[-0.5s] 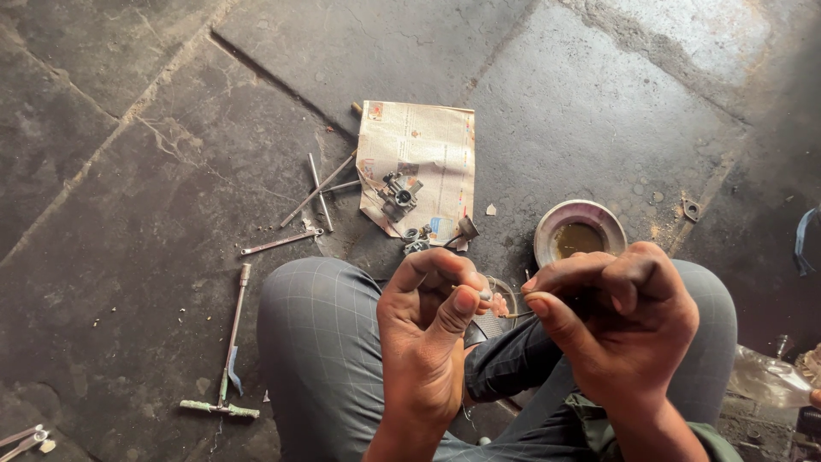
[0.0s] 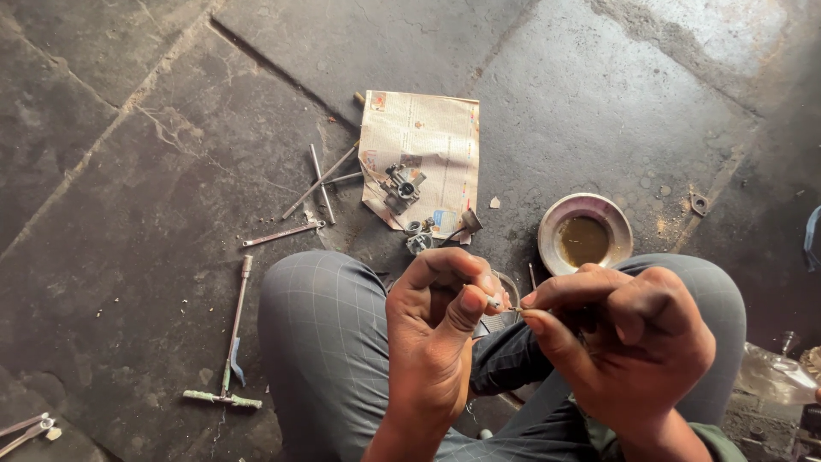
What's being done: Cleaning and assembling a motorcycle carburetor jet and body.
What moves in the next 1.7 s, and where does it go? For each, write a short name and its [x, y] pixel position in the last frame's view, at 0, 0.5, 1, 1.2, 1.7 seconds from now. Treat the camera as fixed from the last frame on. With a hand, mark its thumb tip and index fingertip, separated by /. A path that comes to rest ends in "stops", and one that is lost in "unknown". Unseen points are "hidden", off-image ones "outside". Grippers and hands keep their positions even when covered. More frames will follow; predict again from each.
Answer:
left hand: [476, 294]/[478, 269] [480, 297]/[478, 270] [484, 300]/[476, 273] [492, 302]/[479, 275] [499, 310]/[482, 278]

